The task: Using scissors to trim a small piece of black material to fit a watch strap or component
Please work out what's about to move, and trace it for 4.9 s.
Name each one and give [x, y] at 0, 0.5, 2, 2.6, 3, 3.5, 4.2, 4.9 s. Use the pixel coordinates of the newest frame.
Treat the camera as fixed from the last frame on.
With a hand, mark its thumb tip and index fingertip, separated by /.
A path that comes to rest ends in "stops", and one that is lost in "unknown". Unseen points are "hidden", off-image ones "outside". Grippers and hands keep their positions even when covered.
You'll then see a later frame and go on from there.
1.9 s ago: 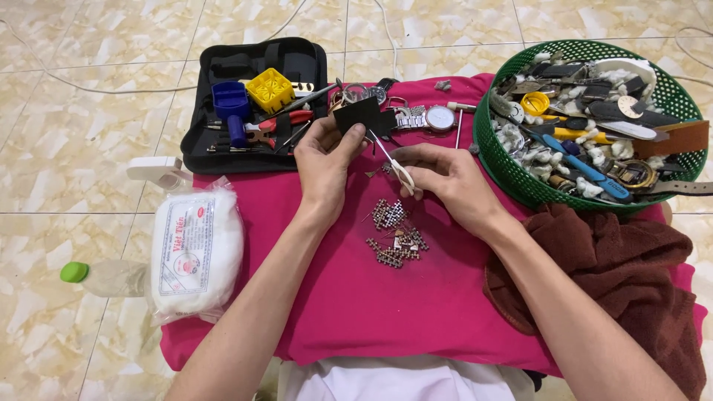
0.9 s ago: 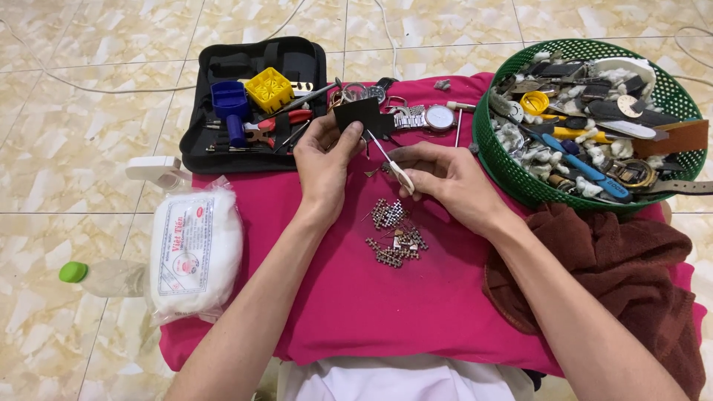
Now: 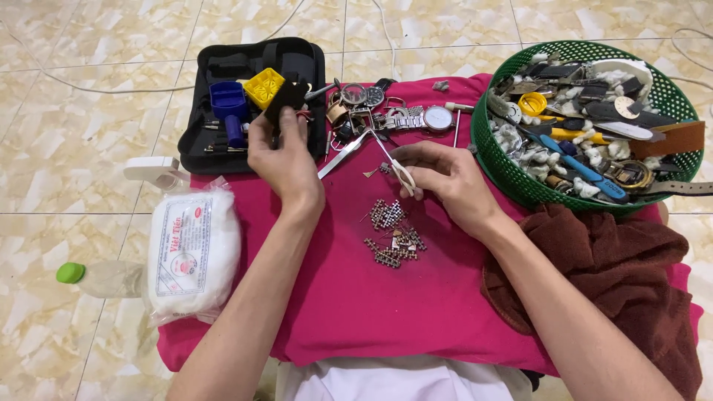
black square sheet: [285, 100] [275, 104] [348, 115] [348, 115] [348, 118] [346, 120] stops
left hand: [287, 109]/[278, 110] [277, 110]/[288, 113] [345, 121]/[336, 123] [348, 125]/[339, 127] [350, 128]/[340, 124] [362, 128]/[351, 124] [364, 128]/[350, 124] [360, 123]/[360, 127]

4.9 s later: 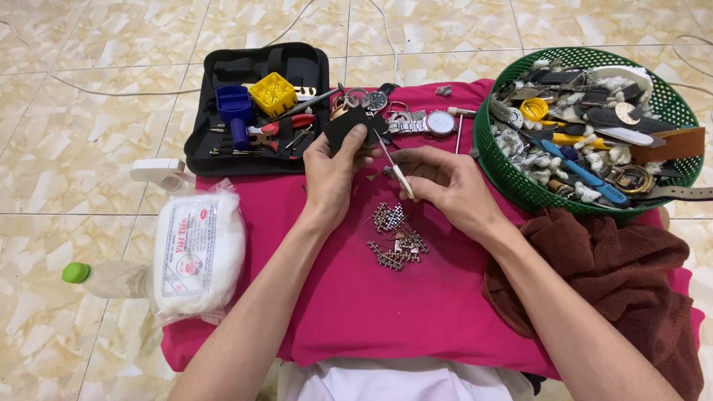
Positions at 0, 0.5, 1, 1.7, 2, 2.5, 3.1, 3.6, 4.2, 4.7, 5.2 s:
white-handled scissors: [396, 167] [394, 167] [394, 166] [395, 165] [395, 165] [395, 165] [363, 176] [322, 152] [280, 127] stops
black square sheet: [348, 128] [350, 132] [351, 133] [353, 134] [353, 134] [347, 134] [289, 130] [289, 144] [285, 143] [280, 144] [275, 145]
left hand: [364, 127]/[364, 131] [366, 132]/[369, 136] [368, 135]/[372, 141] [370, 136]/[373, 145] [369, 136]/[374, 144] [363, 134]/[368, 141] [311, 128]/[266, 117] [299, 122]/[297, 114] [322, 149]/[311, 131] [343, 142]/[341, 133] [387, 178]/[393, 166]
right hand: [405, 184]/[392, 158] [403, 186]/[391, 158] [402, 184]/[391, 156] [403, 183]/[392, 157] [404, 184]/[392, 155] [404, 182]/[391, 156] [376, 186]/[364, 165] [334, 174]/[325, 150] [364, 157]/[354, 144] [410, 162]/[414, 155] [408, 156]/[408, 153]

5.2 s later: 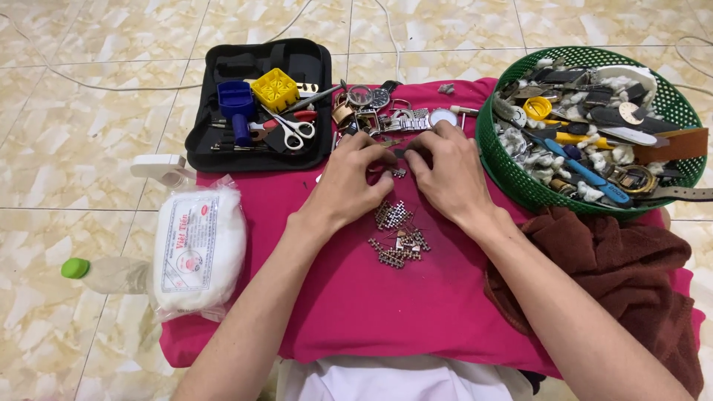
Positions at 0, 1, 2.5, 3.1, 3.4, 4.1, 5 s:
small black piece: [400, 154] [400, 154] [400, 154] [400, 154] [403, 153] [409, 143] [408, 137]
left hand: [389, 175]/[395, 163] [370, 154]/[363, 150] [519, 130]/[515, 130] [386, 153]/[396, 142] [394, 156]/[400, 148] [404, 140]/[408, 133] [408, 140]/[409, 122]
right hand: [411, 153]/[410, 150] [422, 161]/[422, 155] [426, 174]/[425, 152] [413, 161]/[412, 144] [411, 155]/[410, 145] [410, 155]/[412, 140] [414, 152]/[405, 132]

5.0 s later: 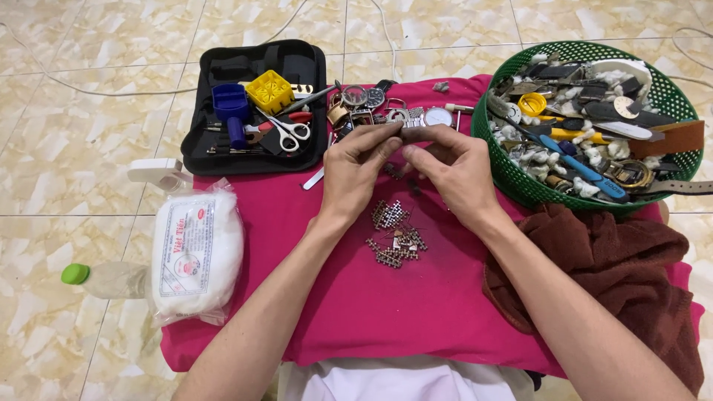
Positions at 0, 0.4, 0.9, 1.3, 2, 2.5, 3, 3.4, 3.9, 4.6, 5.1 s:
left hand: [401, 139]/[402, 122] [401, 139]/[404, 124] [399, 140]/[402, 125] [403, 143]/[408, 130] [396, 135]/[399, 125] [408, 143]/[397, 129] [414, 152]/[410, 132] [407, 146]/[405, 130] [401, 158]/[404, 138] [284, 148]/[279, 146] [278, 143]/[277, 139]
right hand: [408, 151]/[399, 132] [407, 153]/[399, 136] [409, 152]/[401, 140] [408, 153]/[402, 140] [407, 151]/[402, 138] [413, 140]/[407, 142] [424, 142]/[415, 145] [420, 138]/[412, 141] [412, 143]/[407, 146] [311, 166]/[295, 151] [301, 153]/[284, 129]

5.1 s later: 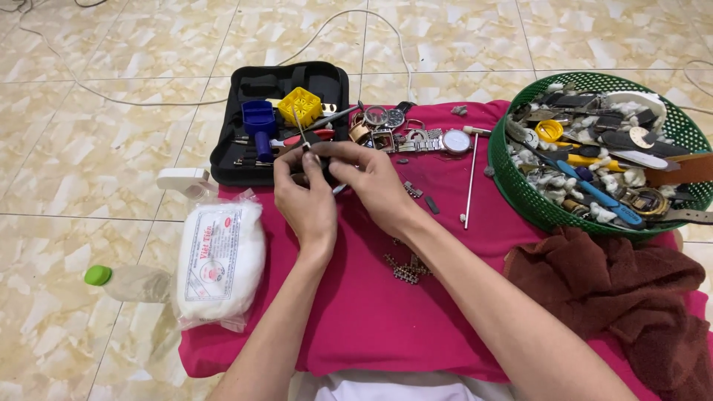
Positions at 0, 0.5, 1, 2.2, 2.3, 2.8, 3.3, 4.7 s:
white-handled scissors: [306, 147] [386, 155] [429, 174] [418, 188] stops
small black piece: hidden hidden [414, 145] [400, 142] [400, 142] [398, 142] [398, 144] [403, 149]
left hand: [306, 158]/[305, 154] [376, 146]/[374, 142] [414, 150]/[412, 134] [396, 147]/[395, 134] [397, 147]/[397, 134] [396, 147]/[394, 134] [396, 148]/[394, 134] [402, 155]/[400, 144]
right hand: [328, 168]/[312, 146] [388, 156]/[384, 138] [418, 188]/[419, 161] [421, 202]/[413, 177] stops

